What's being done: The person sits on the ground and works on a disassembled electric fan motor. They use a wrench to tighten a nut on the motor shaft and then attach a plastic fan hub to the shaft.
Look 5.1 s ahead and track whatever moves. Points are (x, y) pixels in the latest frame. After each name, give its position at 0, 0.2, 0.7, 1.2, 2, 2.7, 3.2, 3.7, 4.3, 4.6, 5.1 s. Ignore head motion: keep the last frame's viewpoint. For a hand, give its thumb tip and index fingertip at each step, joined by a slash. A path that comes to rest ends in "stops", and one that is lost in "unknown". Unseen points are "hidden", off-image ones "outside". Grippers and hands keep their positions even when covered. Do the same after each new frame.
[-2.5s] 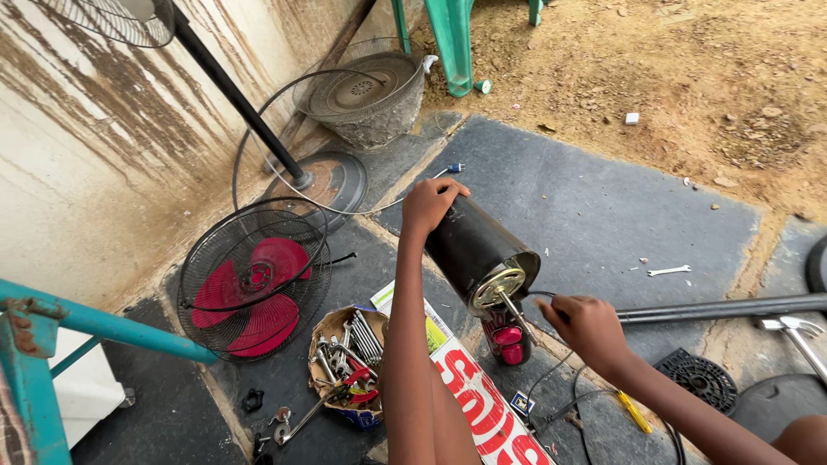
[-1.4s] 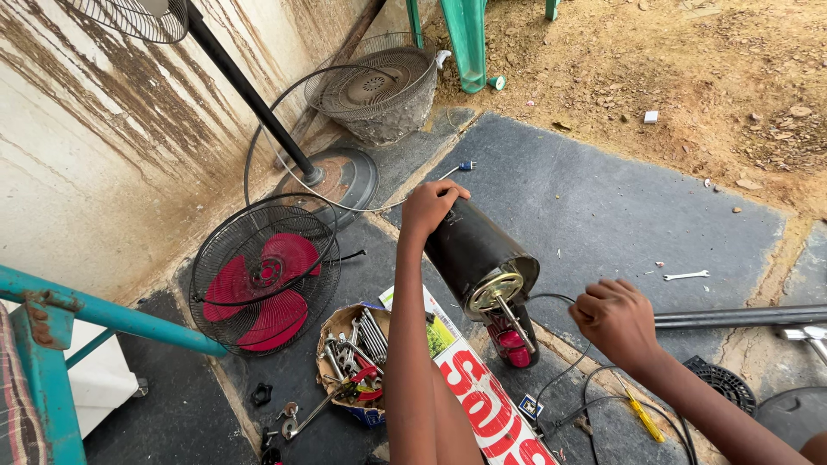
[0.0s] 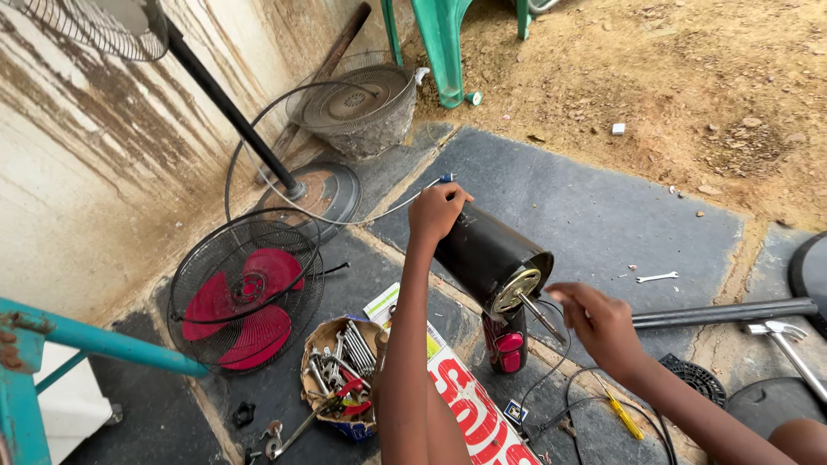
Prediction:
black fan motor assembly with metal shaft: (491, 258) (495, 260) (496, 262) (494, 256) (498, 251) (493, 255) (502, 259) (502, 258) (489, 247) (484, 259) (470, 268)
left hand: (462, 192)/(469, 201) (468, 191)/(475, 200) (473, 191)/(481, 199) (466, 190)/(473, 198) (470, 183)/(470, 197) (471, 184)/(469, 200) (480, 185)/(481, 197) (475, 187)/(481, 196) (456, 189)/(465, 192) (457, 193)/(466, 196) (444, 200)/(455, 204)
right hand: (558, 300)/(547, 290) (546, 302)/(543, 278) (539, 307)/(544, 279) (544, 321)/(526, 305) (549, 334)/(515, 305) (566, 325)/(527, 306) (567, 335)/(532, 306) (574, 316)/(545, 280) (576, 305)/(551, 274) (559, 296)/(523, 275) (546, 319)/(514, 289)

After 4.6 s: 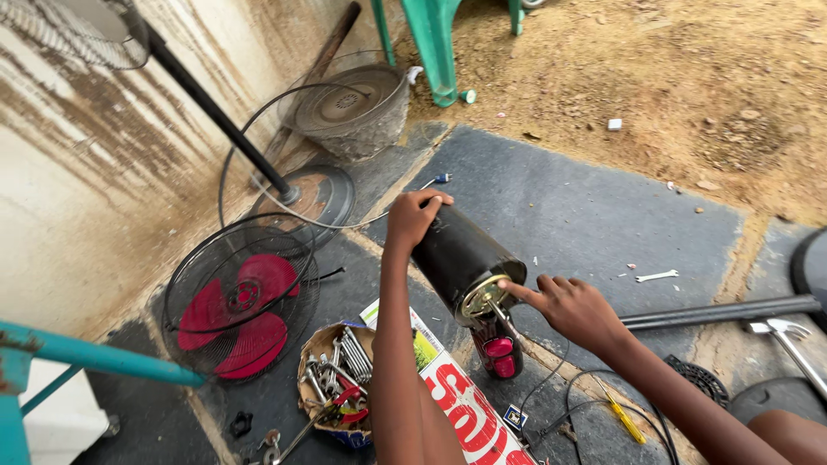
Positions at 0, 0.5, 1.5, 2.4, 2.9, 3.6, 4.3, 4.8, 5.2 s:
black fan motor assembly with metal shaft: (467, 264) (453, 273) (483, 266) (488, 265) (491, 266) (483, 269) (487, 271) (490, 274) (481, 270)
left hand: (438, 198)/(448, 201) (426, 205)/(436, 209) (453, 197)/(462, 201) (461, 195)/(471, 200) (466, 196)/(476, 200) (459, 198)/(469, 203) (462, 199)/(472, 204) (465, 200)/(475, 205) (455, 201)/(464, 205)
right hand: (543, 300)/(506, 279) (529, 323)/(497, 294) (534, 329)/(528, 281) (541, 315)/(534, 300) (521, 327)/(522, 303) (519, 353)/(491, 324) (526, 351)/(503, 309) (534, 353)/(495, 317) (506, 430)/(492, 372)

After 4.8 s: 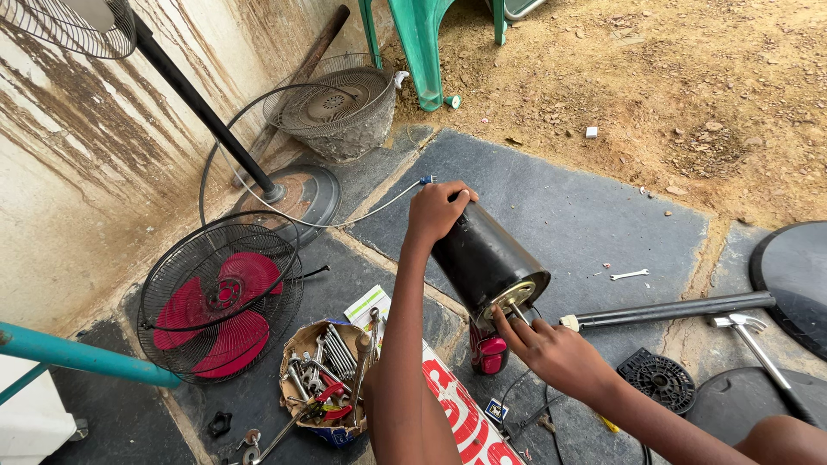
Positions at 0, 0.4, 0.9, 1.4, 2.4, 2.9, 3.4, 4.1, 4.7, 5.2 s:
black fan motor assembly with metal shaft: (488, 265) (480, 260) (470, 263) (474, 261) (480, 265) (485, 266) (484, 267) (473, 256) stops
left hand: (465, 192)/(474, 197) (455, 192)/(464, 197) (449, 193)/(456, 199) (448, 192)/(456, 198) (455, 192)/(459, 199) (465, 194)/(470, 201) (465, 193)/(470, 200) (446, 190)/(451, 198) stops
right hand: (533, 339)/(497, 304) (507, 415)/(493, 359) (499, 368)/(482, 313) (497, 364)/(486, 312) (491, 317)/(516, 316) (494, 317)/(515, 312) (496, 319)/(513, 310) (522, 311)/(512, 290) (526, 317)/(516, 283) (520, 330)/(511, 294)

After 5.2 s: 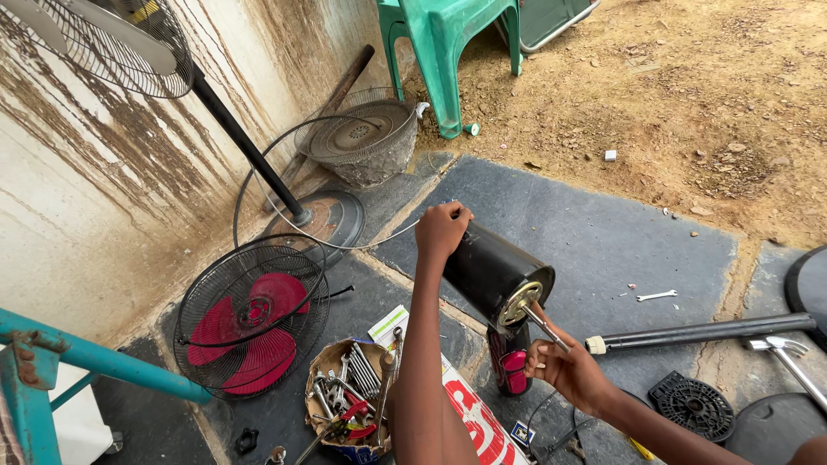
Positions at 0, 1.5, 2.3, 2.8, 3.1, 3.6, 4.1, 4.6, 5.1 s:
right hand: (541, 348)/(531, 313) (556, 328)/(550, 295) (546, 349)/(536, 307) (544, 352)/(528, 324) (538, 356)/(547, 357) (564, 343)/(539, 312) (559, 358)/(542, 330) (559, 351)/(562, 350) (553, 329)/(548, 296)

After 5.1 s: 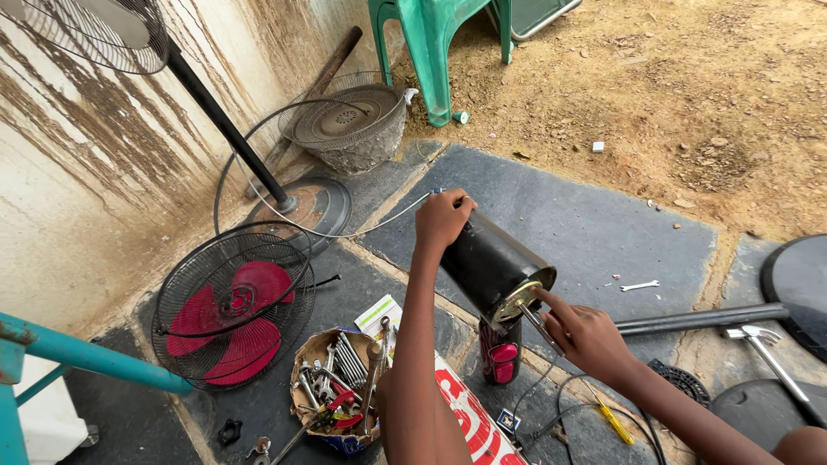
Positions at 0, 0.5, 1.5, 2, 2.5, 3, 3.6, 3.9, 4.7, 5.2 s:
right hand: (544, 321)/(538, 288) (546, 328)/(538, 296) (547, 336)/(527, 311) (540, 342)/(522, 302) (547, 334)/(532, 299) (548, 341)/(530, 326) (545, 371)/(546, 350) (513, 403)/(513, 358) (514, 366)/(520, 318) (532, 350)/(534, 303)

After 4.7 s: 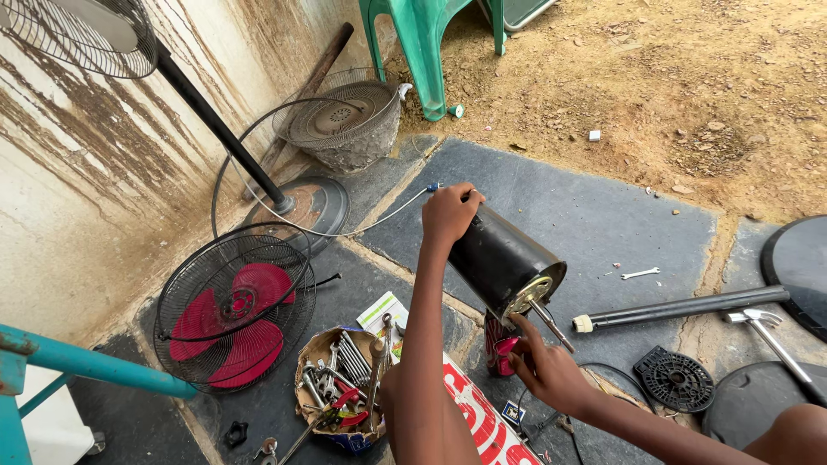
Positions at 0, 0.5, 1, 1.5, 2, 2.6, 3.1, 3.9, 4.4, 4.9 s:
black fan motor assembly with metal shaft: (505, 262) (500, 256) (498, 257) (494, 254) (491, 259) (457, 264) (475, 267) (478, 263) (481, 266) (490, 267)
left hand: (475, 193)/(481, 200) (469, 190)/(472, 196) (466, 191)/(471, 198) (462, 191)/(466, 198) (461, 193)/(467, 200) (431, 201)/(440, 205) (450, 197)/(453, 202) (458, 195)/(460, 200) (466, 195)/(473, 200) (468, 194)/(477, 199)
right hand: (513, 359)/(517, 311) (530, 342)/(530, 295) (528, 341)/(523, 307) (534, 338)/(548, 298) (518, 349)/(515, 302) (522, 343)/(532, 361) (518, 356)/(526, 350) (537, 312)/(546, 276) (515, 328)/(501, 268) (539, 295)/(522, 257)

